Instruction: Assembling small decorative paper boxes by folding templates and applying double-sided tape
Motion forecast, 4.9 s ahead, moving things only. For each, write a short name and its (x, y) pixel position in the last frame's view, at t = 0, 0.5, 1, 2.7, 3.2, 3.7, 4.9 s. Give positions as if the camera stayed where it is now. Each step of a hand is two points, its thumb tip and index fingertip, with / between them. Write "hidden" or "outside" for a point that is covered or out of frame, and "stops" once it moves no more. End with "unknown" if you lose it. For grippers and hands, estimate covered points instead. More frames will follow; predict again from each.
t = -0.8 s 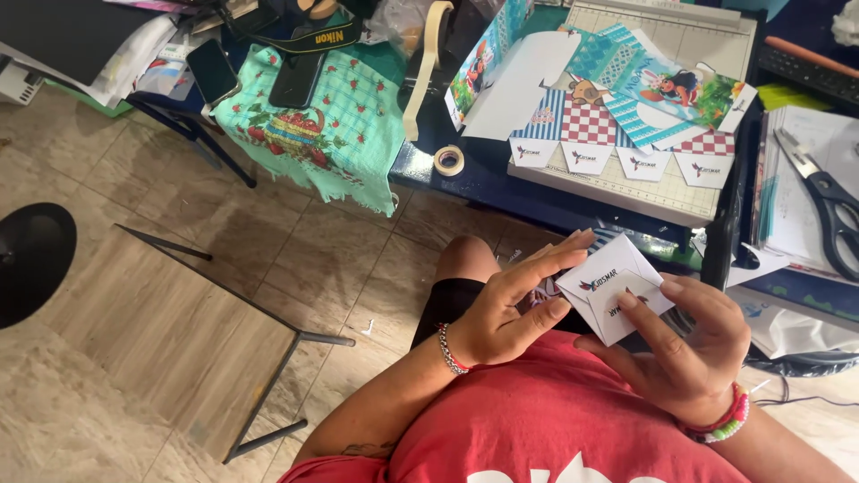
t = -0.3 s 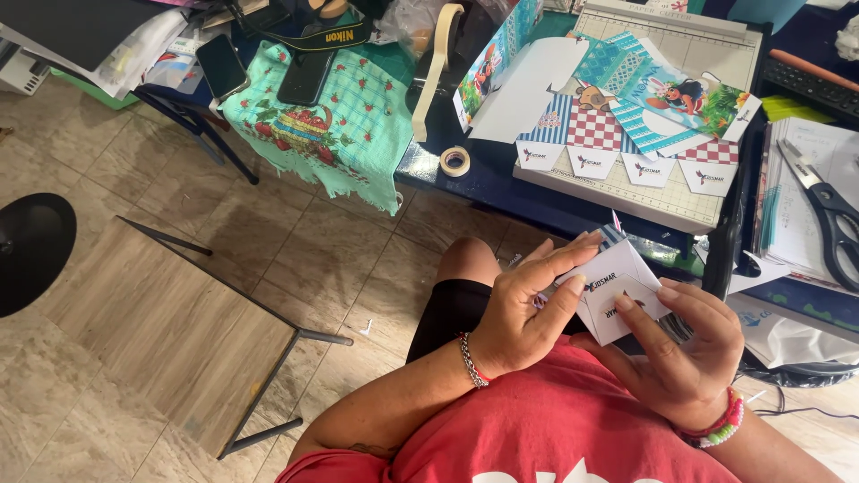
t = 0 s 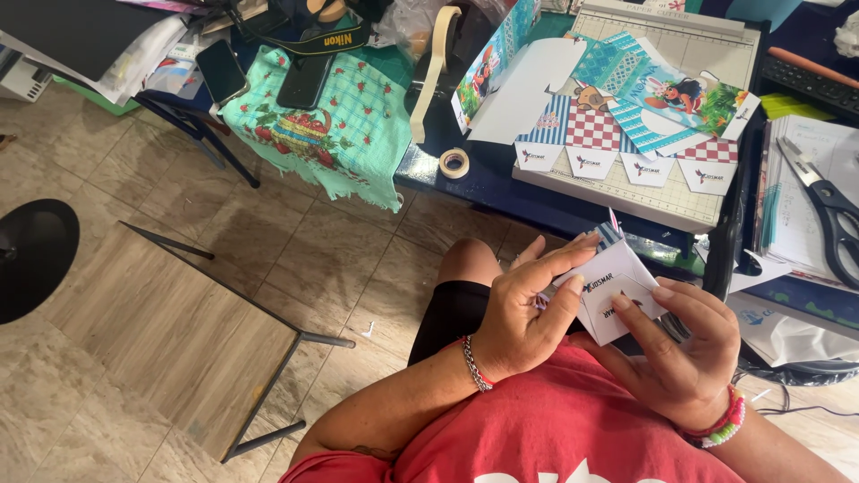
checkered paper box with bunny-eared figure: (608, 286) (601, 288) (608, 266) (678, 155) (671, 164) stops
small roll of double-sided tape: (454, 164) (454, 164) (454, 164) (469, 174) (524, 243) (506, 233) (470, 170)
left hand: (578, 282)/(595, 255) (581, 340)/(596, 225) (573, 312)/(604, 224) (474, 181)/(465, 179) (535, 245)/(519, 234) (512, 239)/(512, 236) (535, 286)/(533, 303)
right hand: (583, 335)/(626, 307) (606, 357)/(662, 285) (626, 328)/(677, 216) (656, 259)/(657, 205) (559, 255)/(538, 254) (650, 236)/(659, 226) (560, 292)/(552, 277)

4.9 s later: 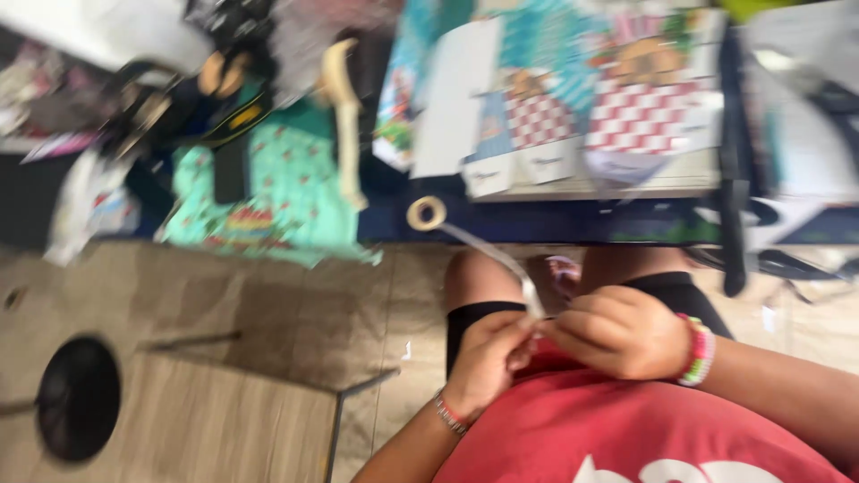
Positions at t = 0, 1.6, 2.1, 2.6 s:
black-handled scissors: (819, 94) hidden (559, 335) (539, 326)
left hand: (537, 322)/(542, 339) (483, 328)/(481, 318) (469, 333)/(472, 322) (475, 334)/(480, 325)
right hand: (561, 337)/(547, 325) (743, 352)/(700, 298) (579, 362)/(552, 334) (568, 354)/(543, 337)

